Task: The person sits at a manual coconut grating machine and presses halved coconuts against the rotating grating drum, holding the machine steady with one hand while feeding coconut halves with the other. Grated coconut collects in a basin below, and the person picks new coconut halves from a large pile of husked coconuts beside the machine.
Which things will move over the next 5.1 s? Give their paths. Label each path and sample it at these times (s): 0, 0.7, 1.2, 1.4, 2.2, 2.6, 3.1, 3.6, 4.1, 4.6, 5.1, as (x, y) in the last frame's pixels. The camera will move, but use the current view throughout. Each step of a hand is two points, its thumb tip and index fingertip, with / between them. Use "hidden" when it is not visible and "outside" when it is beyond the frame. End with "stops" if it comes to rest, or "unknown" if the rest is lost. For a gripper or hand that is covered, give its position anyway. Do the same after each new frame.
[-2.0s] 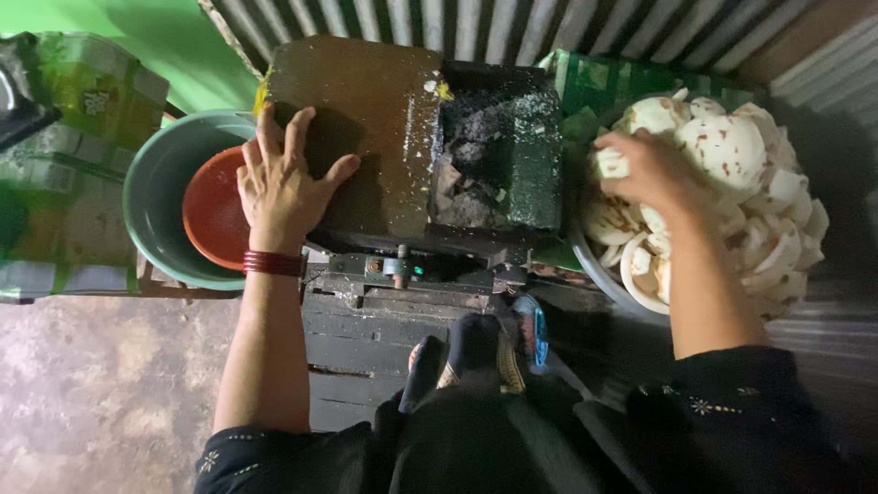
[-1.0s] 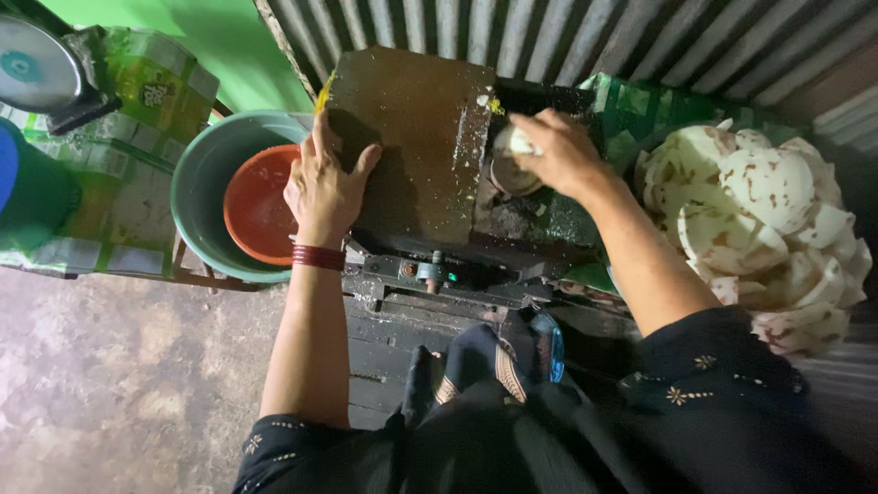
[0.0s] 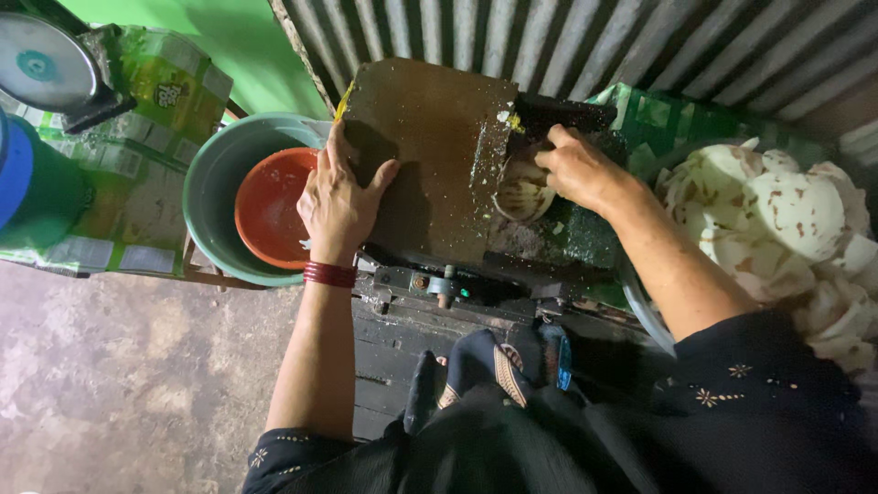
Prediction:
peeled coconut half: (523, 191) (515, 198) (518, 197) (517, 198) (514, 206) (514, 211) (511, 219) (513, 218) (515, 222) stops
left hand: (397, 165)/(333, 120) (394, 162)/(325, 125) (394, 162)/(327, 126) (394, 164)/(326, 128) stops
right hand: (552, 177)/(539, 168) (543, 185)/(533, 162) (549, 179)/(549, 175) (546, 178)/(547, 176) (546, 186)/(542, 180) (540, 181)/(542, 180) (534, 184)/(534, 184) (543, 192)/(536, 188) (542, 192)/(542, 194) (534, 208)/(527, 186) (527, 230)/(514, 198)

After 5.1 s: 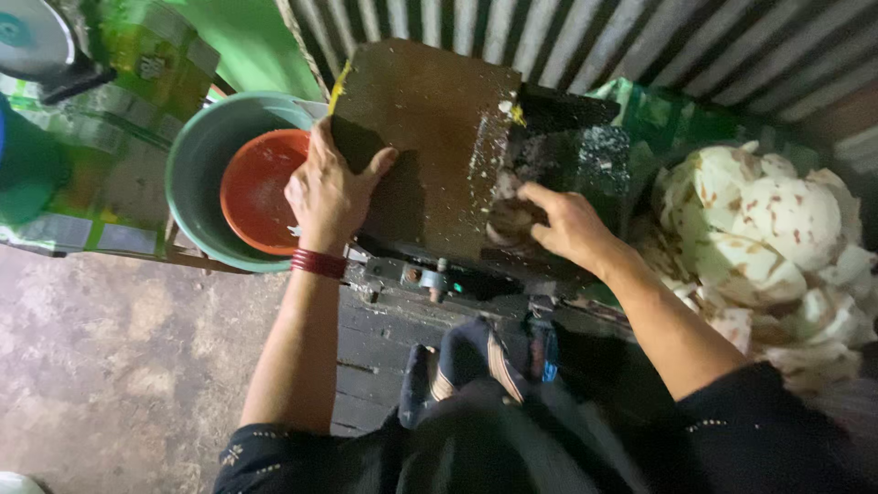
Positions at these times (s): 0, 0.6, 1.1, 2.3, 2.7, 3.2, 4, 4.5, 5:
large speckled coconut half: (789, 221) (789, 221) (789, 221) (789, 221) (789, 221) (789, 221) (821, 188) (518, 181) (545, 165)
right hand: (529, 224)/(519, 192) (538, 228)/(534, 224) (542, 232)/(537, 218) (538, 219)/(528, 219) (530, 214)/(527, 219) (514, 208)/(500, 205) (758, 212)/(846, 168) (525, 205)/(521, 167) (547, 191)/(550, 140)

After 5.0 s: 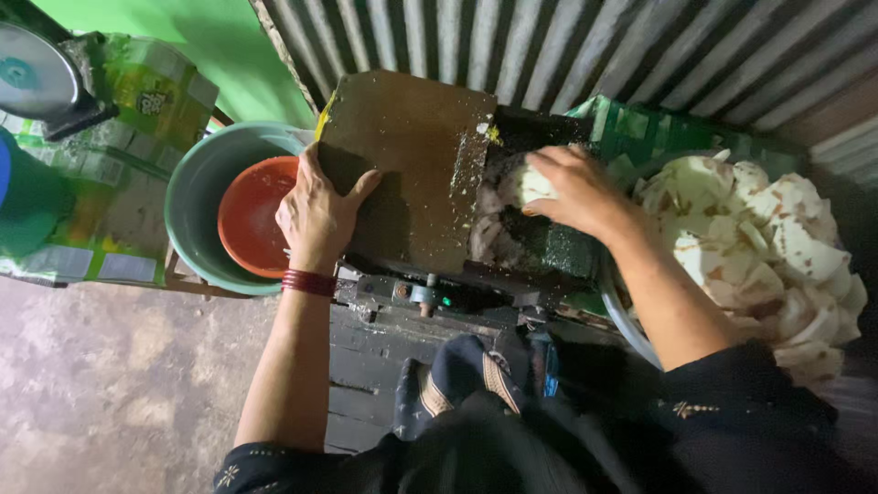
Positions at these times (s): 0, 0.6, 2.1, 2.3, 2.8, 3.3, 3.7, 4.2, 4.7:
large speckled coconut half: (528, 185) (504, 185) (501, 182) (505, 182) (502, 186) (498, 194) (499, 199) (493, 216) (501, 218)
right hand: (532, 210)/(531, 161) (528, 202)/(524, 188) (521, 199)/(522, 193) (528, 204)/(526, 190) (529, 204)/(531, 192) (523, 211)/(523, 202) (528, 224)/(526, 213) (516, 217)/(514, 224) (537, 220)/(525, 203)

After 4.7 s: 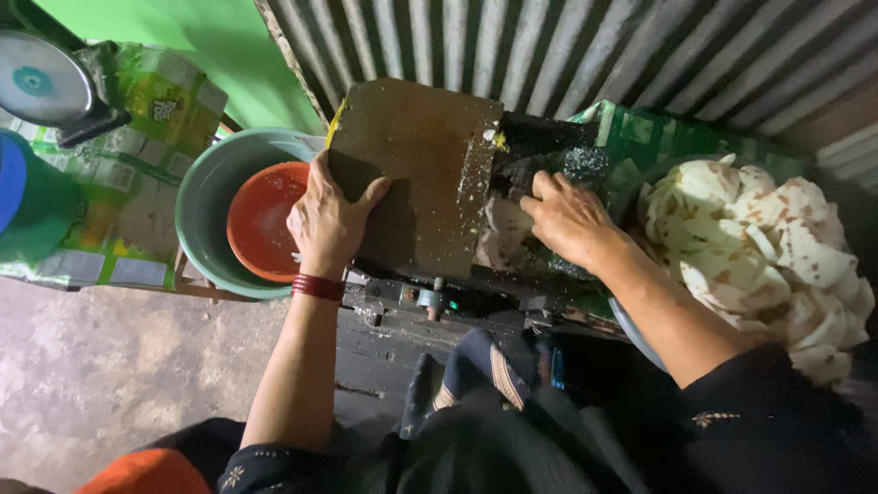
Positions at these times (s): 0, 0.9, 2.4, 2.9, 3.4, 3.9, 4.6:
white speckled coconut piece: (814, 261) (814, 261) (814, 261) (814, 261) (810, 266) (651, 196) (509, 192)
right hand: (542, 225)/(529, 208) (530, 227)/(532, 232) (518, 220)/(522, 227) (511, 226)/(507, 210) (810, 291)/(841, 259) (687, 224)/(686, 184) (536, 200)/(536, 202)

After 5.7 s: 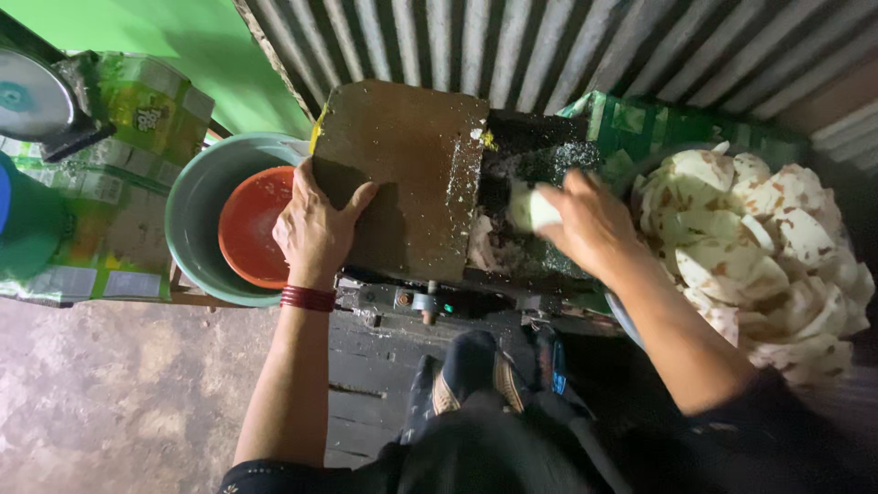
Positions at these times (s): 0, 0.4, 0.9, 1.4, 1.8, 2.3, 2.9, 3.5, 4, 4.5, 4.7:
white speckled coconut piece: (532, 209) (494, 236) (491, 238) (493, 229) (515, 227) (492, 252) (492, 248) (489, 242) (502, 253) (488, 253) (489, 248)
right hand: (545, 237)/(542, 201) (522, 246)/(522, 236) (522, 244)/(522, 238) (522, 239)/(524, 231) (531, 254)/(530, 225) (518, 257)/(517, 252) (519, 255)/(522, 247) (517, 250)/(522, 244) (524, 265)/(523, 250) (517, 251)/(517, 248) (521, 252)/(522, 248)

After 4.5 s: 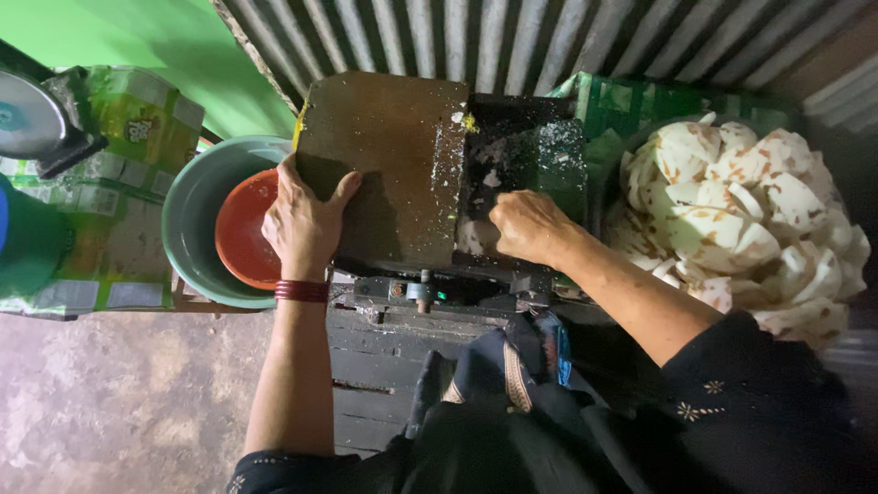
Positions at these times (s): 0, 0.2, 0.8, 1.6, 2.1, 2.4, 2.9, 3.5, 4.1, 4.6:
white speckled coconut piece: (479, 236) (479, 231) (480, 210) (479, 212) (482, 213) (481, 214) hidden hidden hidden hidden
right hand: (507, 232)/(507, 229) (511, 233)/(513, 229) (515, 222)/(512, 214) (509, 221)/(509, 224) (517, 220)/(514, 219) (512, 220)/(512, 220) (505, 214)/(503, 216) (509, 213)/(507, 217) (496, 221)/(498, 224) (764, 174)/(766, 158)

